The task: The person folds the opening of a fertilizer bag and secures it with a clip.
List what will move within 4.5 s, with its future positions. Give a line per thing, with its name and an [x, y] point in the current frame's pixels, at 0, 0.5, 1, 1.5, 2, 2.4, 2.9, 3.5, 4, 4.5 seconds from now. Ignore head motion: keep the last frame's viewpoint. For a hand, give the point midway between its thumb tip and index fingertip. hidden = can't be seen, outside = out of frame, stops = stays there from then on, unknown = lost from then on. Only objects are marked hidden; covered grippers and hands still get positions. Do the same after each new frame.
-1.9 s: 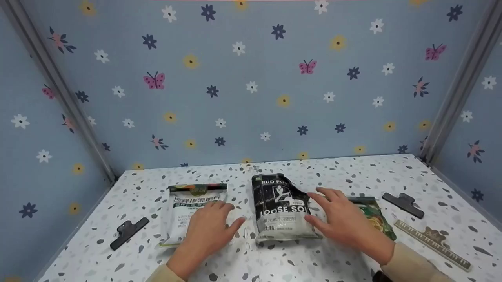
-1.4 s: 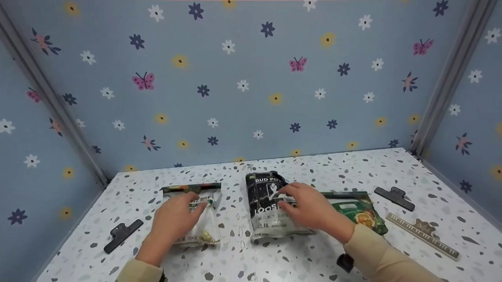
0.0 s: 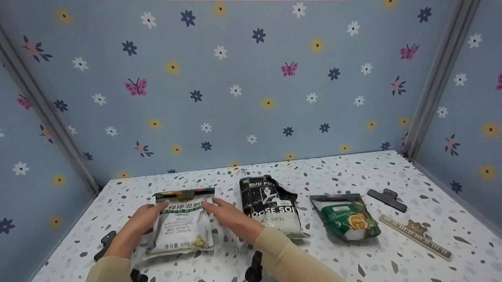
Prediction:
white fertilizer bag with green top: [182, 221] [182, 222] [181, 222] [180, 223] [180, 223] [179, 221] [182, 211] stops
left hand: [155, 200] [154, 200] [150, 198] [147, 193] [145, 192] [140, 191] [140, 186] [135, 185] [146, 180] [147, 182]
right hand: [203, 195] [195, 200] [202, 199] [199, 202] [200, 200] [201, 198] [205, 190] [203, 190] [203, 191] [210, 175]

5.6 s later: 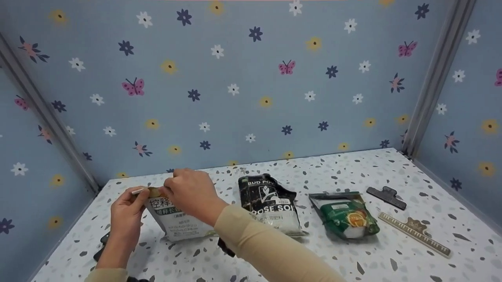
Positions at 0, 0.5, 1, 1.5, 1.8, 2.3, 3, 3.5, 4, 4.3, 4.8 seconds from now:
black bag clip: [104, 245] [104, 245] [104, 245] [104, 245] [104, 245] [108, 244] [112, 243] [111, 242] [111, 233] [116, 221] [130, 196]
left hand: [144, 185] [143, 185] [142, 184] [142, 186] [142, 185] [144, 191] [116, 226] [105, 236] [106, 222] [109, 207] [123, 183]
right hand: [159, 186] [169, 186] [182, 183] [191, 184] [194, 182] [196, 181] [196, 184] stops

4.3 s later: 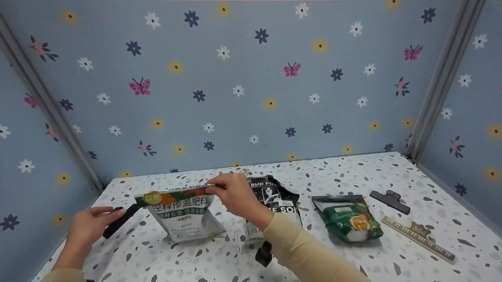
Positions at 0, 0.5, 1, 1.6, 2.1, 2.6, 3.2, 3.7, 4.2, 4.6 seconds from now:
black bag clip: [120, 219] [135, 195] [143, 181] [168, 188] [172, 191] [173, 190] [171, 190] [179, 181] stops
left hand: [114, 205] [128, 182] [136, 169] [166, 178] [171, 182] [169, 181] [164, 182] [135, 173] [145, 189] [149, 189]
right hand: [199, 185] [199, 186] [199, 187] [199, 187] [198, 186] [198, 186] [198, 189] [196, 202] stops

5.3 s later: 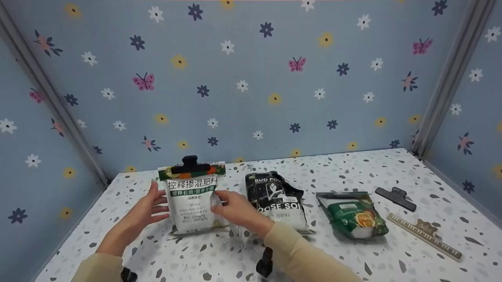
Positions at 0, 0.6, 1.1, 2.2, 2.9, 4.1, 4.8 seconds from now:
white fertilizer bag with green top: [194, 201] [190, 208] [189, 215] stops
left hand: [157, 182] [158, 187] [157, 194] [181, 185] [227, 178] [246, 171] [241, 166]
right hand: [206, 195] [203, 203] [200, 209] [214, 203] [262, 178] [286, 180] [289, 180]

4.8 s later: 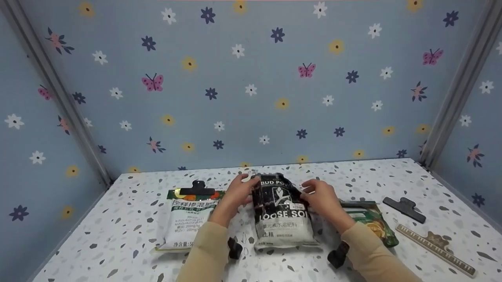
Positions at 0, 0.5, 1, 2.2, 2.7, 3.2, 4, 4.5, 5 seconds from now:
black and white Loose Soil bag: [282, 211] [283, 210] [283, 211] [282, 206] [280, 199] stops
left hand: [247, 171] [245, 169] [246, 170] [247, 165] [247, 159] [246, 157] [252, 156] [263, 149] [275, 148]
right hand: [295, 186] [300, 180] [293, 182] [297, 179] [299, 174] [299, 173] [301, 174] [290, 160] [277, 156]

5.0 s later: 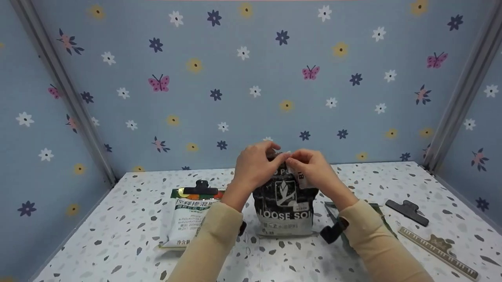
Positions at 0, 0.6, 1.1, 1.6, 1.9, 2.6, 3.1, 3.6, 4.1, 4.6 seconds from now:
left hand: [279, 148] [279, 152] [279, 152] [281, 154] [282, 158] stops
right hand: [280, 156] [283, 161] [287, 167] [295, 176] [300, 183] [347, 196] [393, 200] [404, 201] [405, 205] [399, 206]

